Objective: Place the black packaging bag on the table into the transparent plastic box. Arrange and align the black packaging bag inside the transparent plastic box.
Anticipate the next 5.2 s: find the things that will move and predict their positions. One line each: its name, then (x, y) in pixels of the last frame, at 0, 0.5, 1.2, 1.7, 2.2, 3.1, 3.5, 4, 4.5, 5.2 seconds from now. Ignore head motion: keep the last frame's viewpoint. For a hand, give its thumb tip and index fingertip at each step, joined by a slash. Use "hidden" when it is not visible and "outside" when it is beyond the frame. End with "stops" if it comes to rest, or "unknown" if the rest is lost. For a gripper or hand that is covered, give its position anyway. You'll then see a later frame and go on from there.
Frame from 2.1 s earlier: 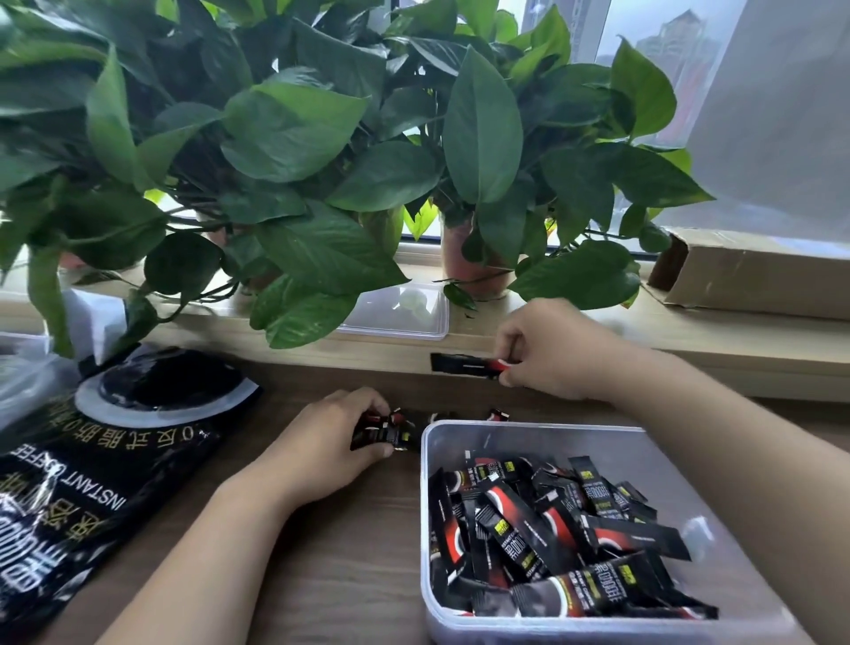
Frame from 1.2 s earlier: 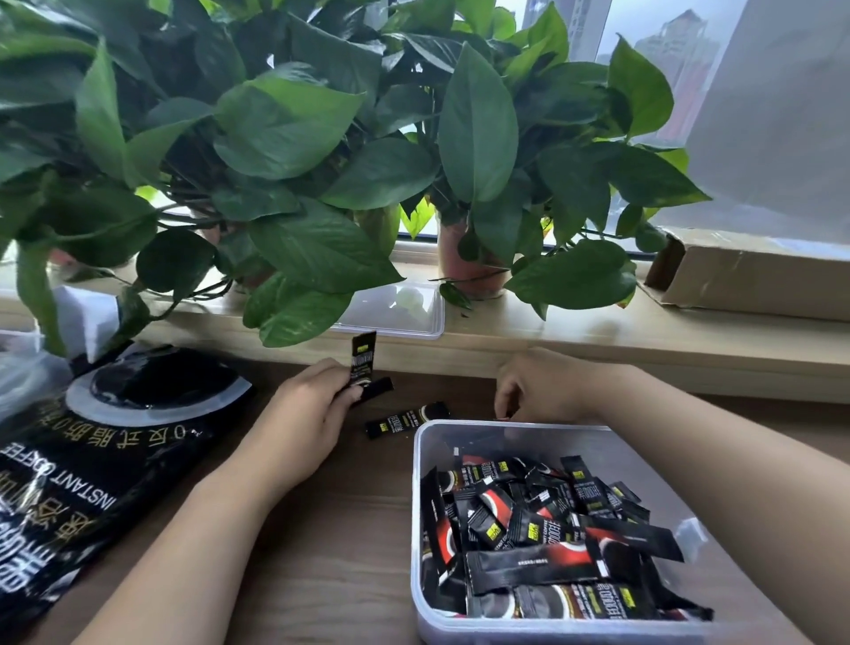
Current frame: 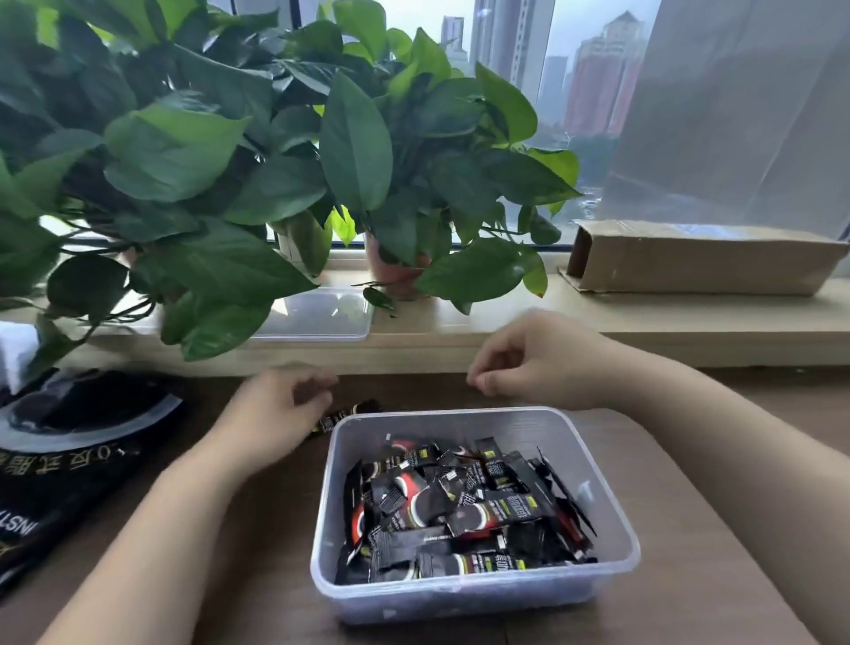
transparent plastic box: (471, 512) (471, 512) (471, 512) (471, 512) (455, 520) (468, 609) (496, 622) stops
black and red coffee sachet: (343, 416) (332, 414) (396, 405) (499, 539) (499, 539) (499, 539) (499, 539) hidden hidden hidden
black and red coffee sachet: hidden (408, 443) (513, 452) (484, 575) (484, 575) (484, 575) (484, 575) hidden hidden hidden
left hand: (326, 395)/(341, 380) (325, 431)/(332, 411) (394, 411)/(366, 422) (365, 418)/(388, 418) (345, 428)/(385, 421) (307, 495)/(368, 464) (282, 524)/(338, 492) (273, 574)/(319, 573) (267, 573)/(319, 574) (293, 571)/(343, 580)
right hand: (480, 379)/(470, 384) (422, 444)/(436, 427) (509, 414)/(510, 402) (522, 428)/(512, 425) (494, 444)/(493, 428) (477, 545)/(493, 474) (505, 534)/(511, 481) (359, 628)/(346, 623) (352, 622)/(382, 555) (414, 557)/(419, 512)

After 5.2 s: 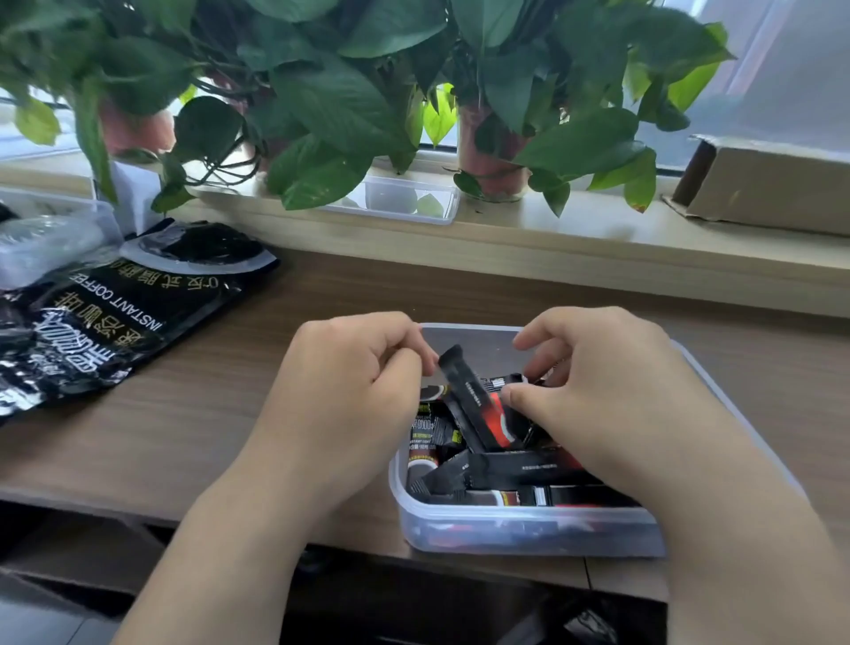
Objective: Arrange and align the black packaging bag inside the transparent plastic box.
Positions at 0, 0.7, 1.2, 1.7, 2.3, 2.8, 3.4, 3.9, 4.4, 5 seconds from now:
stack of black coffee sachets: hidden hidden hidden hidden hidden hidden (414, 411) (436, 353) (381, 307) (400, 320)
left hand: (391, 355)/(434, 374) (401, 354)/(407, 357) (404, 352)/(412, 348) (408, 351)/(415, 352) (404, 351)/(413, 353) (402, 353)/(414, 353) (396, 342)/(418, 340) (448, 385)/(454, 331) (385, 307)/(374, 290) (409, 316)/(399, 315)
right hand: (497, 383)/(505, 346) (424, 450)/(418, 442) (408, 433)/(403, 442) (395, 460)/(409, 453) (406, 400)/(414, 361) (399, 420)/(422, 368) (423, 403)/(414, 391) (464, 316)/(463, 305) (433, 354)/(448, 362) (482, 309)/(485, 308)

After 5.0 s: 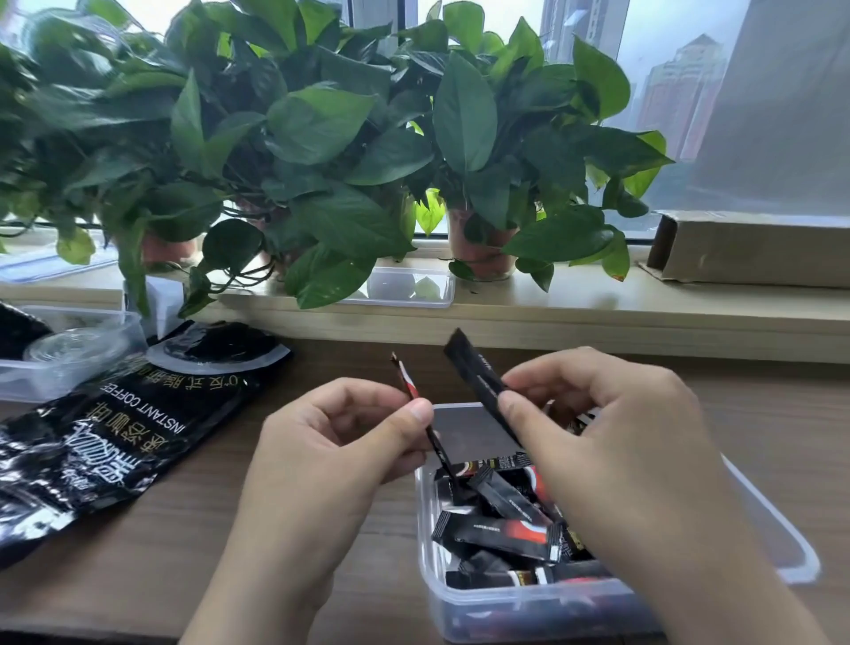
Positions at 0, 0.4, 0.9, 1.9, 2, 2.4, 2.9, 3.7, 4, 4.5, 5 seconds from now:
stack of black coffee sachets: (424, 418) (426, 406) (389, 414) (459, 441) (469, 448) (407, 413) (414, 425) (414, 421) (414, 427) (421, 431) (438, 426)
left hand: (432, 414)/(422, 411) (432, 418)/(422, 411) (404, 405)/(381, 409) (497, 447)/(451, 435) (495, 468)/(457, 443) (430, 420)/(404, 419) (431, 418)/(404, 423) (432, 419)/(403, 426) (436, 425)/(405, 436) (437, 423)/(409, 435) (449, 428)/(425, 449)
right hand: (495, 401)/(499, 402) (431, 459)/(418, 416) (503, 409)/(492, 408) (467, 419)/(460, 440) (470, 420)/(467, 422) (478, 494)/(486, 489) (491, 495)/(483, 492) (515, 397)/(483, 391) (490, 474)/(477, 451) (501, 409)/(495, 414) (438, 474)/(426, 437)

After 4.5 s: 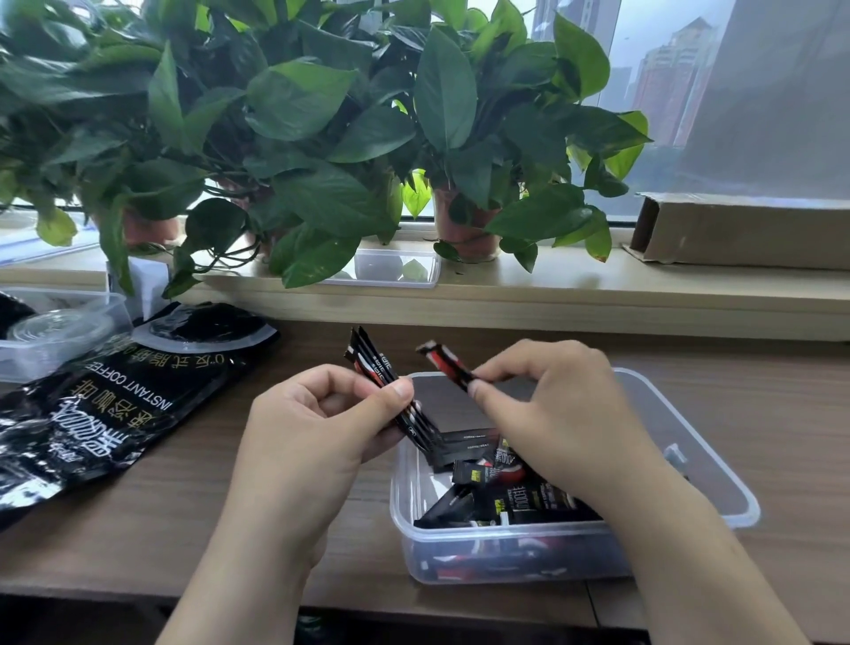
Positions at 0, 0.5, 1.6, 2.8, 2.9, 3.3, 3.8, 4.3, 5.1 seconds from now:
transparent plastic box: (560, 476) (560, 476) (560, 476) (560, 476) (560, 476) (560, 476) (543, 476) (545, 474) (550, 474)
stack of black coffee sachets: (397, 396) (411, 388) (421, 444) (449, 446) (433, 461) (415, 468) (423, 493) (420, 506) (420, 505)
left hand: (412, 389)/(385, 401) (421, 390)/(398, 410) (398, 411)/(391, 402) (404, 421)/(397, 415) (405, 422)/(398, 415) (395, 400)/(417, 364) (427, 429)/(458, 469) (423, 426)/(430, 476) (421, 423)/(432, 477)
right hand: (476, 378)/(470, 382) (411, 433)/(400, 400) (427, 461)/(462, 467) (449, 435)/(458, 455) (437, 440)/(457, 461) (414, 454)/(435, 478) (472, 424)/(445, 441) (494, 468)/(470, 456) (492, 467)/(487, 473)

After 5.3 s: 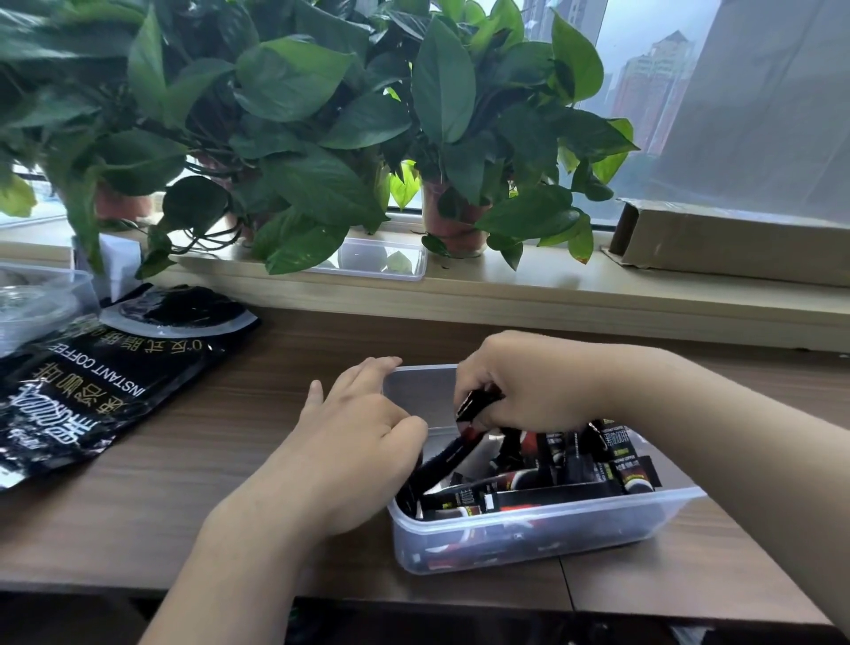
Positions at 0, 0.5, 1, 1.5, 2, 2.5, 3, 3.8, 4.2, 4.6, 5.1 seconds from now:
stack of black coffee sachets: (408, 497) (429, 471) (429, 471) (429, 471) (429, 471) (429, 471) (429, 471) (429, 471) (429, 471) (438, 482) (427, 493)
small bunch of black coffee sachets: (467, 423) (508, 376) (550, 363) (513, 377) (497, 374) (457, 351) (465, 353) (450, 379) (493, 366) (515, 381) (487, 424)
left hand: (410, 417)/(415, 473) (424, 356)/(463, 375) (460, 369)/(472, 362) (490, 402)/(504, 391) (508, 411)/(496, 379) (470, 379)/(446, 359) (470, 367)/(458, 366) (423, 341)/(428, 334) (411, 344)/(432, 310) (453, 435)/(492, 453) (422, 428)/(412, 468)
right hand: (477, 419)/(468, 430) (516, 375)/(501, 378) (526, 355)/(531, 337) (494, 356)/(489, 360) (518, 340)/(494, 316) (454, 419)/(454, 327) (443, 433)/(447, 344) (461, 402)/(437, 357) (495, 382)/(496, 388) (507, 382)/(512, 392) (490, 428)/(498, 441)

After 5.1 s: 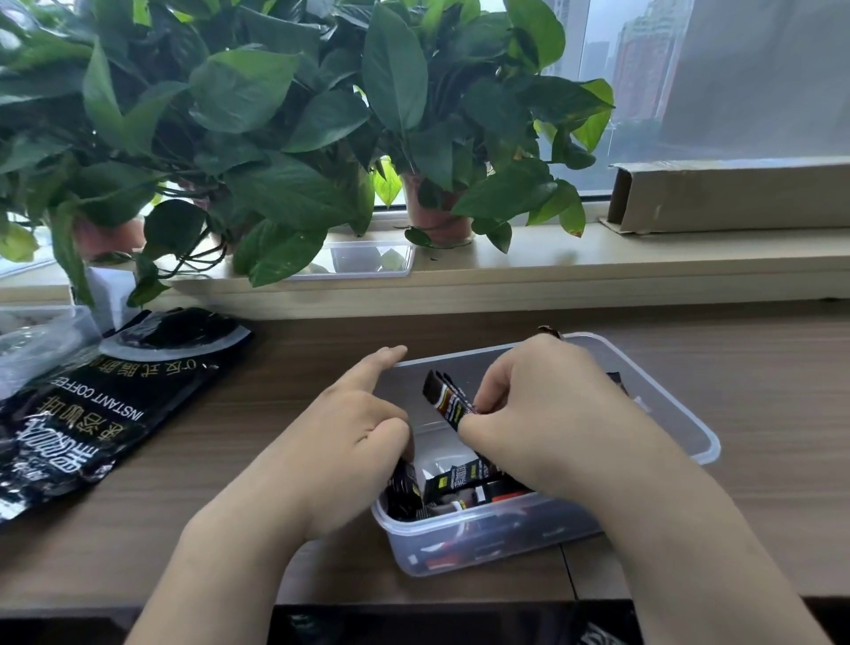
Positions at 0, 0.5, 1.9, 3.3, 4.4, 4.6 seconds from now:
stack of black coffee sachets: (404, 489) (396, 488) (403, 496) (396, 474) stops
small bunch of black coffee sachets: (460, 412) (414, 453) (419, 478) (427, 466) stops
small bunch of black coffee sachets: hidden hidden (474, 466) (462, 352) (426, 369) (424, 383)
left hand: (396, 424)/(398, 466) (386, 426)/(401, 466) (401, 429)/(444, 464) (410, 352)/(420, 361) (426, 359)/(422, 359) (431, 359)/(399, 291)
right hand: (469, 417)/(480, 429) (413, 455)/(423, 461) (473, 470)/(453, 457) (462, 354)/(468, 321) (405, 389)/(396, 301) (429, 396)/(396, 319)

